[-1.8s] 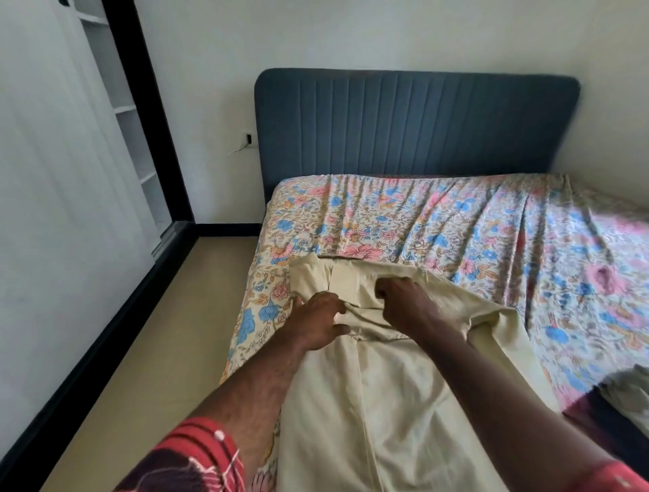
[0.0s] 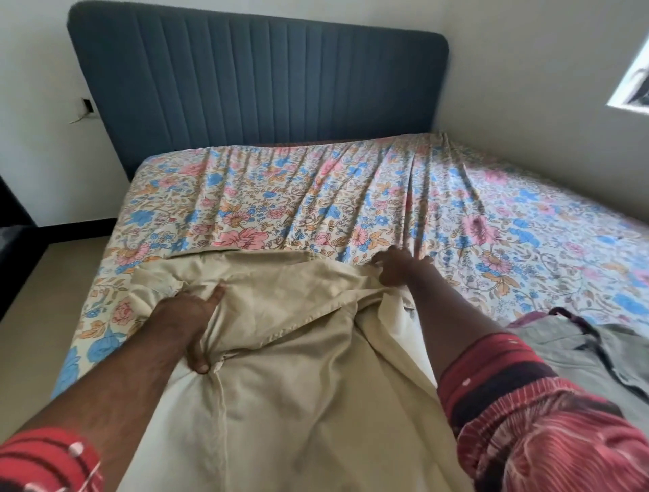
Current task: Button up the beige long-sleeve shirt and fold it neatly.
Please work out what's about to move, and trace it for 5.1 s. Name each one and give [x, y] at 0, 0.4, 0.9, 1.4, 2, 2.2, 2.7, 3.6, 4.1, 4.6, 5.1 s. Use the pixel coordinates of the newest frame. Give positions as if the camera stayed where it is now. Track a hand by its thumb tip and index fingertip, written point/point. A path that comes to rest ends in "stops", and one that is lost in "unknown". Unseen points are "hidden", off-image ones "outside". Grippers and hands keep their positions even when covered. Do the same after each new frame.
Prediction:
beige long-sleeve shirt: [299, 385] [292, 402] [310, 444] outside outside outside outside outside outside outside outside
left hand: [216, 368]/[213, 286] [205, 379]/[219, 277] [189, 371]/[181, 337] outside outside outside outside outside outside outside outside
right hand: [384, 276]/[372, 260] [322, 291]/[343, 288] outside outside outside outside outside [445, 430]/[446, 424] [445, 350]/[428, 319] [141, 400]/[107, 372] [230, 426]/[272, 399]

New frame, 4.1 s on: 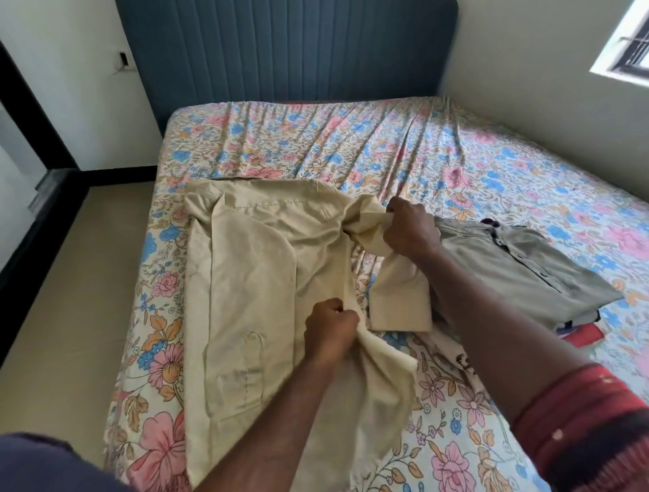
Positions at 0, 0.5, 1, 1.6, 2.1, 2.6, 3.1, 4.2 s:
beige long-sleeve shirt: [289, 314] [250, 317] [257, 326] [249, 318] [249, 299] [239, 279] [251, 266] [236, 271]
left hand: [348, 320]/[344, 322] [266, 345]/[262, 344] [272, 357]/[246, 360] [244, 364]/[242, 372] [240, 295]/[227, 307] [177, 243]/[119, 233] [170, 200]/[178, 211] [82, 192]/[79, 207]
right hand: [395, 226]/[388, 211] [210, 244]/[188, 229] [260, 271]/[285, 264] [263, 260]/[271, 257] [233, 216]/[240, 215] [209, 221]/[207, 216] [277, 184]/[276, 178] [242, 279]/[246, 258]

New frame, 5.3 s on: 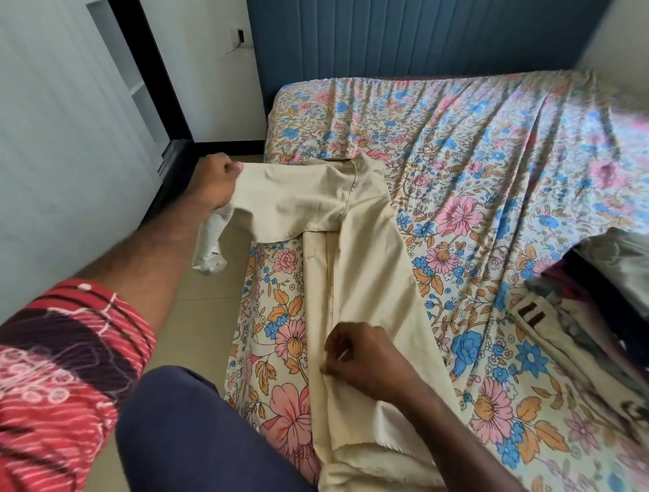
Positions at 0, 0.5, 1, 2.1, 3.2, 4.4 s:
beige long-sleeve shirt: [360, 294] [372, 302] [365, 320] [377, 366] [367, 271] [359, 268]
left hand: [240, 163]/[234, 176] [380, 325]/[363, 316] [307, 318]/[275, 301] [341, 308]/[331, 338] [343, 218]/[331, 233] [320, 225]/[304, 225]
right hand: [321, 367]/[327, 354] [385, 328]/[376, 324] [399, 350]/[405, 296] [371, 361]/[393, 274] [399, 198]/[414, 210] [391, 245]/[399, 225]

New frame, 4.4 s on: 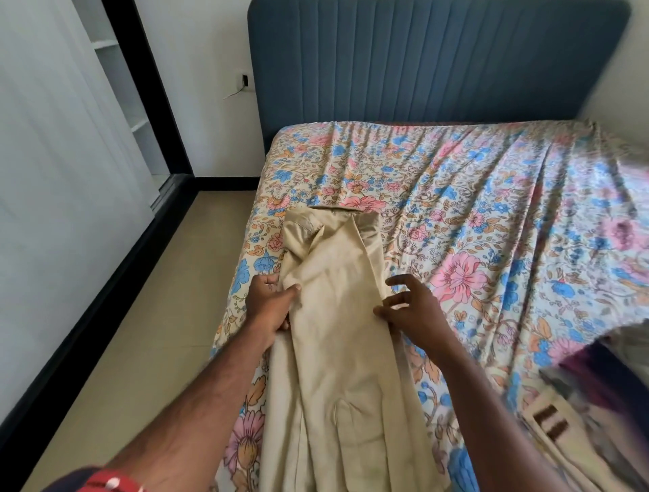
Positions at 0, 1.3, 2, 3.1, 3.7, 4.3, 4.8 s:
beige long-sleeve shirt: [340, 340] [343, 465] [333, 363] [330, 352] [327, 349] [323, 364] [327, 363]
left hand: [298, 285]/[280, 283] outside [295, 438]/[299, 411] [262, 393]/[262, 401] [305, 413]/[288, 363] outside/[295, 422] [291, 487]/[304, 439]
right hand: [378, 314]/[388, 290] outside [411, 422]/[401, 432] [406, 384]/[404, 408] [373, 396]/[364, 361] [394, 471]/[393, 393] [406, 459]/[381, 416]

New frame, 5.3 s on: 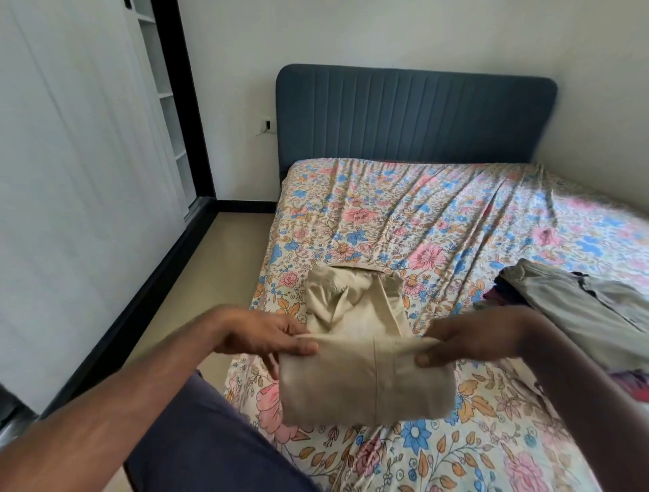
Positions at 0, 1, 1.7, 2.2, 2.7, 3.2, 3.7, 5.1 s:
beige long-sleeve shirt: [363, 350] [362, 315] [355, 316] [403, 280] [342, 336] [333, 351] [333, 347] [633, 305]
left hand: [319, 341]/[319, 360] [344, 283]/[332, 270] [333, 302]/[317, 281] [309, 297]/[314, 291] [296, 301]/[305, 329] [279, 317]/[283, 328] [307, 338]/[305, 324] [456, 230]/[450, 236]
right hand: [415, 353]/[416, 364] [381, 282]/[385, 266] [372, 299]/[390, 309] [412, 247]/[410, 243] [288, 345]/[289, 329] [362, 310]/[374, 327] [355, 338]/[362, 323] [500, 224]/[506, 219]

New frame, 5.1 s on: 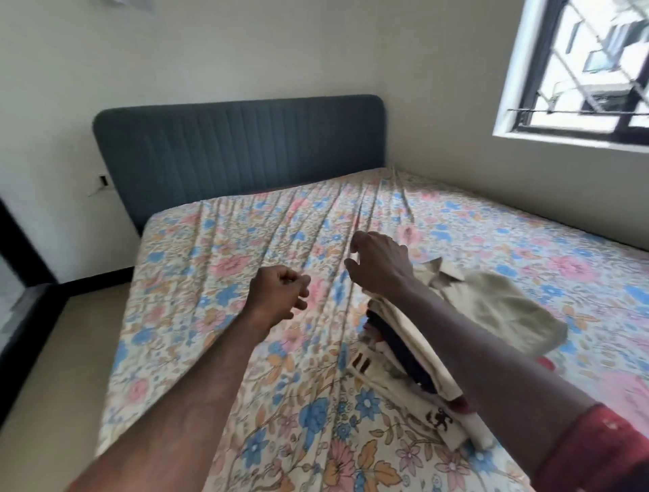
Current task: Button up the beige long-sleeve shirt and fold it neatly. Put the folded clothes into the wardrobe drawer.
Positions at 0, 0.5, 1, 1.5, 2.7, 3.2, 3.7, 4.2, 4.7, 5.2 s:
left hand: [306, 279]/[303, 286] [30, 350]/[30, 364] unknown
right hand: [350, 257]/[354, 249] [107, 315]/[113, 309] outside unknown

